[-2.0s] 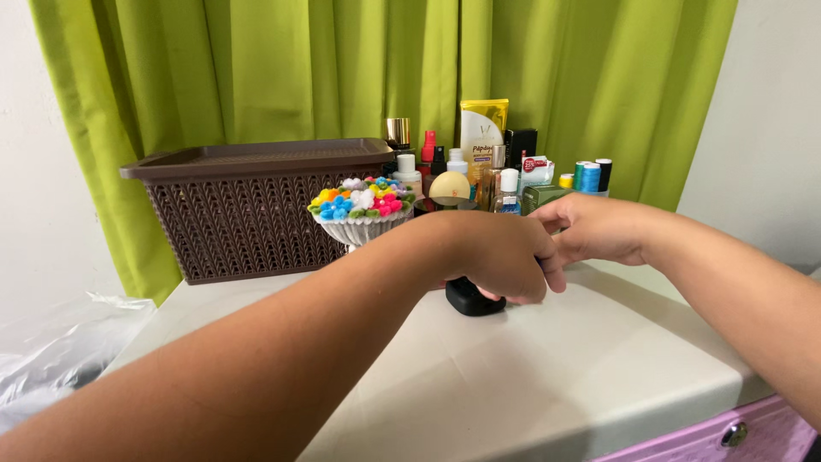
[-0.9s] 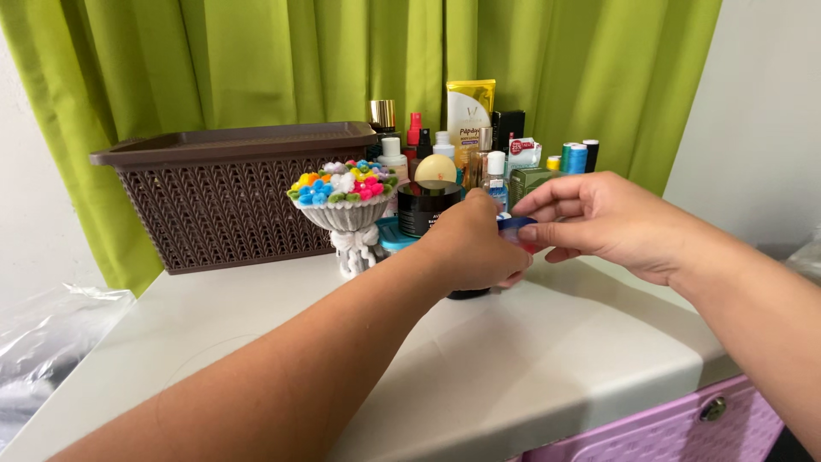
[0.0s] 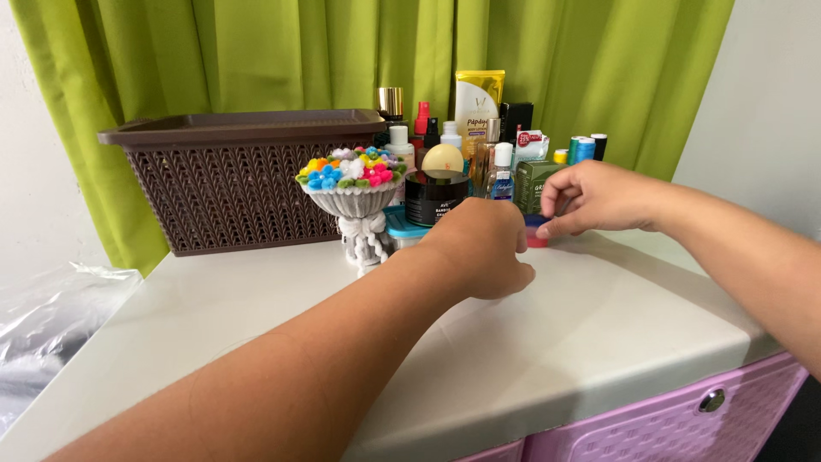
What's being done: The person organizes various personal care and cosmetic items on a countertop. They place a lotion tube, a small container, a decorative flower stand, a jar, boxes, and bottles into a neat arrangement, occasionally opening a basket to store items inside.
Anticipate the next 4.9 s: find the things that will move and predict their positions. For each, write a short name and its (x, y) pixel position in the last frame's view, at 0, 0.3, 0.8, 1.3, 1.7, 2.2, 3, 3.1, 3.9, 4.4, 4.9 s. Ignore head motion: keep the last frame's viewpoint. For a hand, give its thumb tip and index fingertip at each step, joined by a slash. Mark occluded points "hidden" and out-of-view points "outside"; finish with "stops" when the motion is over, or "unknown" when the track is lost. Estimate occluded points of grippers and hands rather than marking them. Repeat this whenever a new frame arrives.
small pink jar with blue lid: (535, 232) (517, 236) (471, 247) (381, 268) stops
white glue bottle with green cap: hidden hidden hidden outside outside outside outside outside outside (276, 44) (228, 84)
blue and green sachet: hidden hidden hidden outside outside outside outside outside outside (201, 93) (182, 113)
brown basket lid: (244, 126) (244, 126) (244, 126) (244, 126) (244, 126) (244, 126) (244, 126) (244, 126) (244, 126) (227, 132) (249, 76)
left hand: (519, 278)/(509, 259) (519, 297)/(504, 285) (541, 281)/(517, 262) (294, 226)/(289, 215) outside outside outside outside outside/(53, 212) (193, 137)/(195, 126) (194, 48)/(175, 45)
right hand: (544, 237)/(551, 224) (531, 232)/(526, 222) (529, 213)/(534, 202) (302, 196)/(303, 192) outside outside outside/(2, 442) outside (62, 215)/(90, 216) (282, 71)/(301, 78) (243, 124)/(254, 108)

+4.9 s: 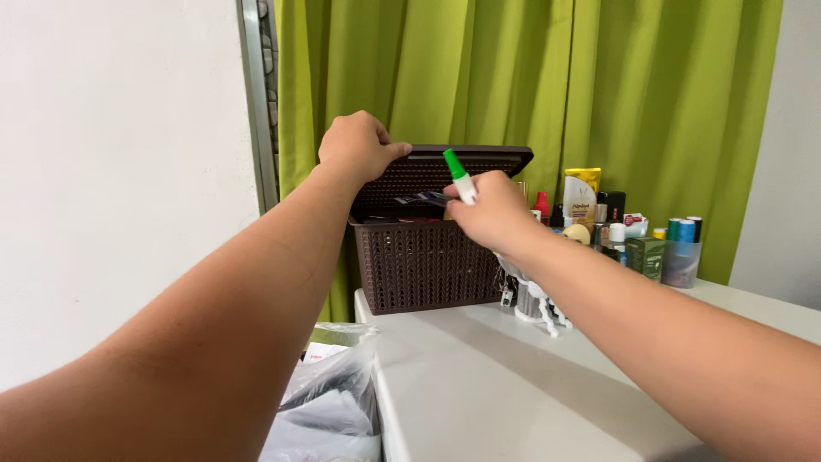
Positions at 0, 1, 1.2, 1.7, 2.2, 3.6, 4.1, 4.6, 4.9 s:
white glue bottle with green cap: (462, 180) (430, 194) (420, 203) (406, 217) hidden hidden hidden hidden hidden
brown basket lid: (443, 171) (440, 169) (441, 167) (445, 166) (445, 172) (441, 201) stops
left hand: (407, 152)/(385, 149) (402, 149)/(385, 148) (402, 148)/(385, 146) (401, 149)/(384, 148) (401, 160)/(384, 158) (353, 302)/(333, 279) outside outside outside
right hand: (451, 206)/(450, 193) (443, 214)/(439, 207) (435, 219)/(429, 205) (414, 217)/(414, 231) (392, 218)/(407, 224) (319, 278)/(306, 252) outside outside outside

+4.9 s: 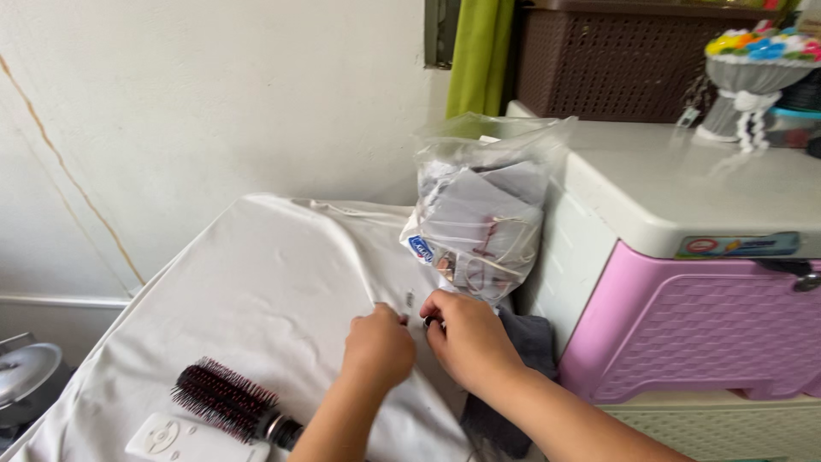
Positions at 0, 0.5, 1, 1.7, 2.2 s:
metal nail clippers with keychain: (407, 308) (534, 204) (801, 120) outside outside
keys with black heads: (431, 321) (594, 133) (816, 134) outside outside
left hand: (399, 329)/(394, 321) (494, 169)/(507, 189) (733, 114)/(751, 103) outside outside
right hand: (429, 322)/(425, 311) (626, 133)/(611, 119) outside outside outside

